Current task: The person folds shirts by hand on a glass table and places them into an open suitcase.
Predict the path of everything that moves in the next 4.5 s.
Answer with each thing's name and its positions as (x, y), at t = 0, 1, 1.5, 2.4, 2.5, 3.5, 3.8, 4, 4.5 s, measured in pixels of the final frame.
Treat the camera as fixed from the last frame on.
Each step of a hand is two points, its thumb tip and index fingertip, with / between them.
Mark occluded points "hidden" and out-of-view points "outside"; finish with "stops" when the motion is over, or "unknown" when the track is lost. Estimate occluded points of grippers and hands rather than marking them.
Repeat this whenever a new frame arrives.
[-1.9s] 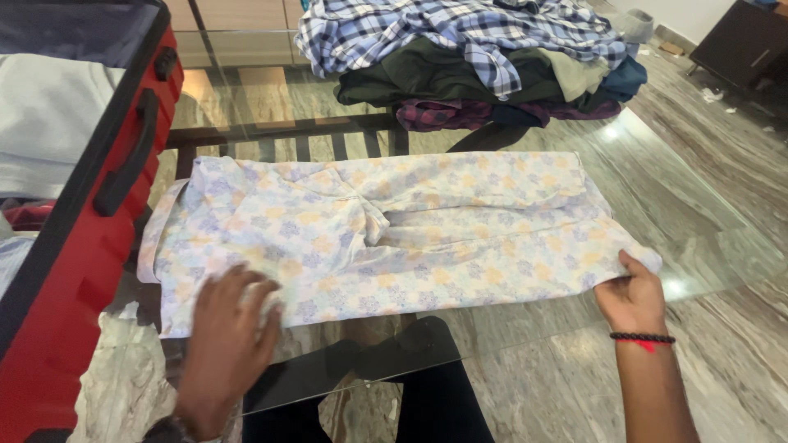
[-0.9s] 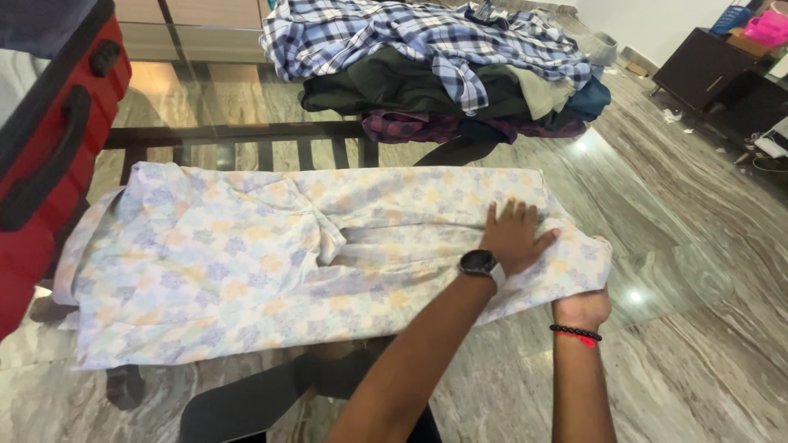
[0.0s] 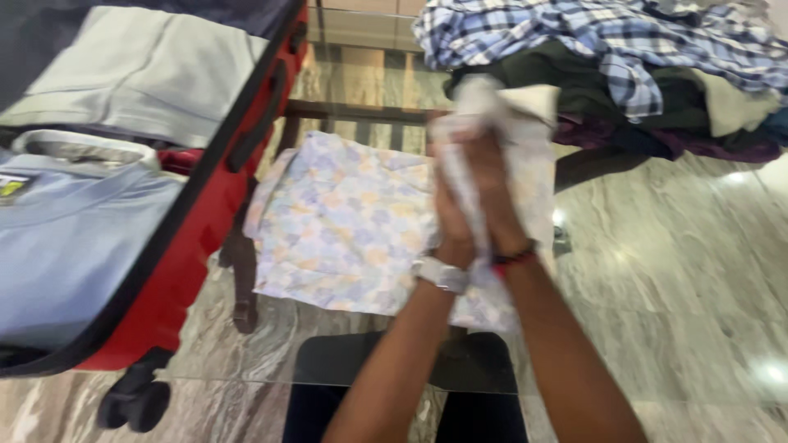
white pastel floral shirt: (412, 228) (372, 225) (390, 231) (424, 255) stops
left hand: (430, 163)/(450, 129) (249, 274)/(259, 236) (363, 235)/(377, 204) (426, 234)/(401, 207) (443, 218)/(417, 200) (353, 225)/(327, 228) (360, 235)/(348, 218) (364, 247)/(355, 222) (349, 216)/(329, 204)
right hand: (462, 156)/(462, 125) (443, 242)/(459, 201) (492, 292)/(494, 233) (461, 294)/(471, 248) (483, 295)/(506, 251) (513, 312)/(537, 274) stops

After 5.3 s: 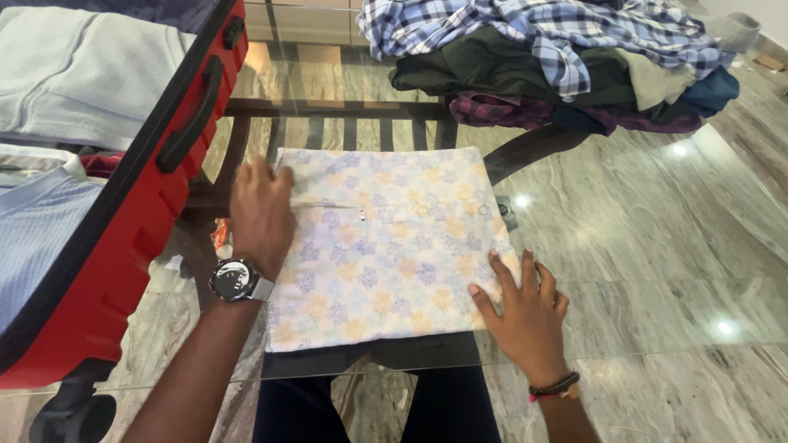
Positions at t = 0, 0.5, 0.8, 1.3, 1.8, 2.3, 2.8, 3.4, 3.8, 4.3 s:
white pastel floral shirt: (385, 242) (380, 243) (378, 242) (390, 243) (409, 274) (393, 281) (414, 281) (423, 165) (402, 262) (408, 280)
left hand: (280, 199)/(290, 184) (353, 222)/(359, 197) (381, 195)/(371, 179) (394, 176)/(394, 155) (360, 215)/(343, 203) (337, 212)/(358, 186) (348, 195)/(361, 176) (345, 89)/(351, 53) (294, 309)/(294, 304) (280, 367)/(343, 321)
right hand: (472, 289)/(493, 256) (416, 215)/(417, 184) (443, 228)/(458, 192) (503, 298)/(530, 267) (545, 227)/(579, 206) (468, 300)/(466, 271) (520, 239)/(511, 215) (535, 96)/(520, 78) (539, 310)/(538, 304) (538, 350)/(483, 330)

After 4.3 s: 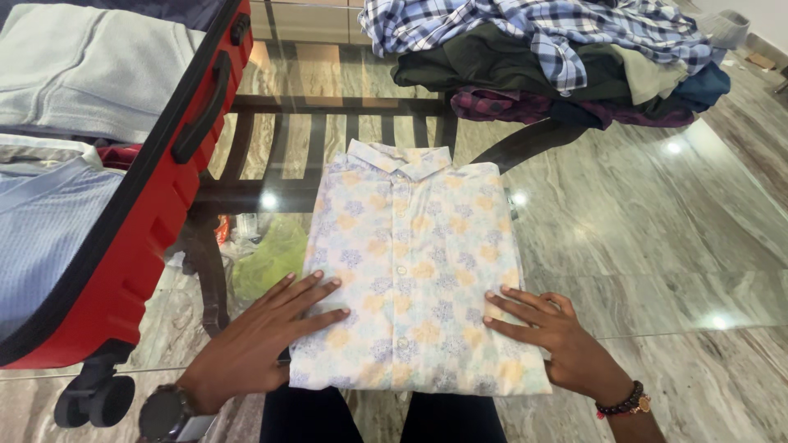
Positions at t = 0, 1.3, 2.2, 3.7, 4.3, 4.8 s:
white pastel floral shirt: (412, 271) (413, 274) (408, 161) (397, 264) (365, 264) outside
left hand: (286, 357)/(349, 310) (335, 248)/(318, 207) (301, 225)/(255, 168) (318, 268)/(291, 249) (246, 275)/(261, 223) outside
right hand: (540, 339)/(486, 319) (484, 249)/(493, 215) (520, 213)/(537, 170) (471, 267)/(482, 215) (463, 242)/(459, 196) (120, 196)/(119, 111)

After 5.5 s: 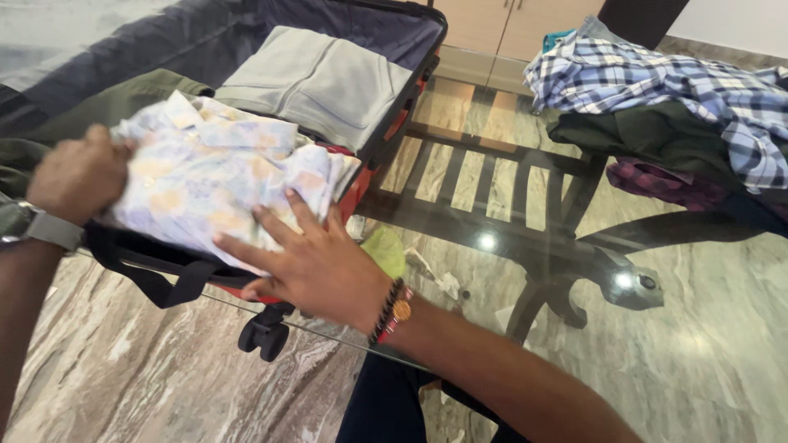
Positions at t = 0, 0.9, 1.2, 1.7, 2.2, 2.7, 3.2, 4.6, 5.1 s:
white pastel floral shirt: (219, 182) (211, 201) (216, 199) (219, 186) (281, 202) stops
blue and white plaid shirt: (675, 89) (675, 89) (675, 89) (675, 89) (675, 89) (675, 89) (741, 98) (629, 301) (620, 332)
left hand: (133, 137)/(104, 153) (196, 193)/(219, 164) (209, 182)/(224, 151) (211, 158)/(207, 116) (506, 223)/(513, 210) (507, 241)/(526, 218) (502, 235)/(518, 204) (399, 321)/(424, 298) (354, 392)/(395, 393)
right hand: (242, 301)/(216, 238) (255, 277)/(202, 198) (267, 272)/(206, 187) (238, 258)/(221, 189) (313, 306)/(290, 260) (680, 208)/(688, 184) (742, 163)/(739, 158) outside outside

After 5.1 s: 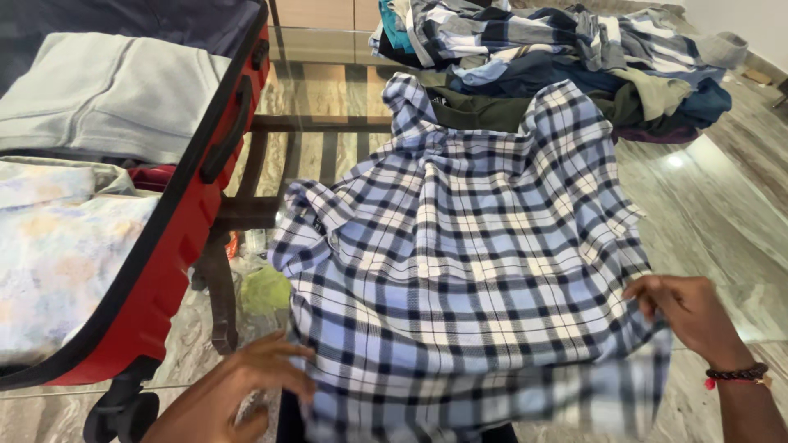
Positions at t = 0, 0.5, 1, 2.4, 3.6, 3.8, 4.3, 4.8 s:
blue and white plaid shirt: (468, 252) (486, 249) (504, 263) (492, 258) (493, 260) (496, 261) (498, 259) (492, 271)
left hand: (261, 407)/(305, 389) (332, 260)/(313, 234) (297, 298)/(293, 276) (275, 329)/(265, 303) (275, 306)/(263, 295) (259, 302)/(251, 283) (313, 304)/(312, 278) (318, 283)/(299, 281)
right hand: (653, 275)/(636, 287) (608, 256)/(604, 219) (695, 284)/(693, 257) (307, 216)/(295, 210) (311, 204)/(314, 199) (310, 219)/(310, 200) (307, 234)/(299, 207) (530, 207)/(519, 196)

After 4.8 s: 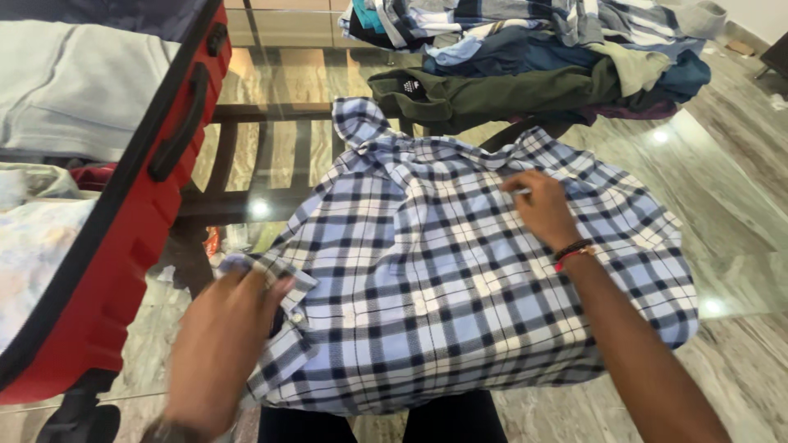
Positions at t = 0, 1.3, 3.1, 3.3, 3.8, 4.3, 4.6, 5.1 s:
blue and white plaid shirt: (468, 271) (437, 281) (446, 66) (430, 161) (438, 261) (440, 274) (428, 276) (424, 274)
left hand: (292, 285)/(272, 284) (341, 200)/(333, 166) unknown
right hand: (512, 196)/(501, 185) (559, 184)/(577, 163) (787, 21)/(757, 16) (769, 156)/(741, 154) (684, 262)/(687, 254) (553, 212)/(572, 201) (576, 183)/(593, 181) (568, 164)/(592, 163)

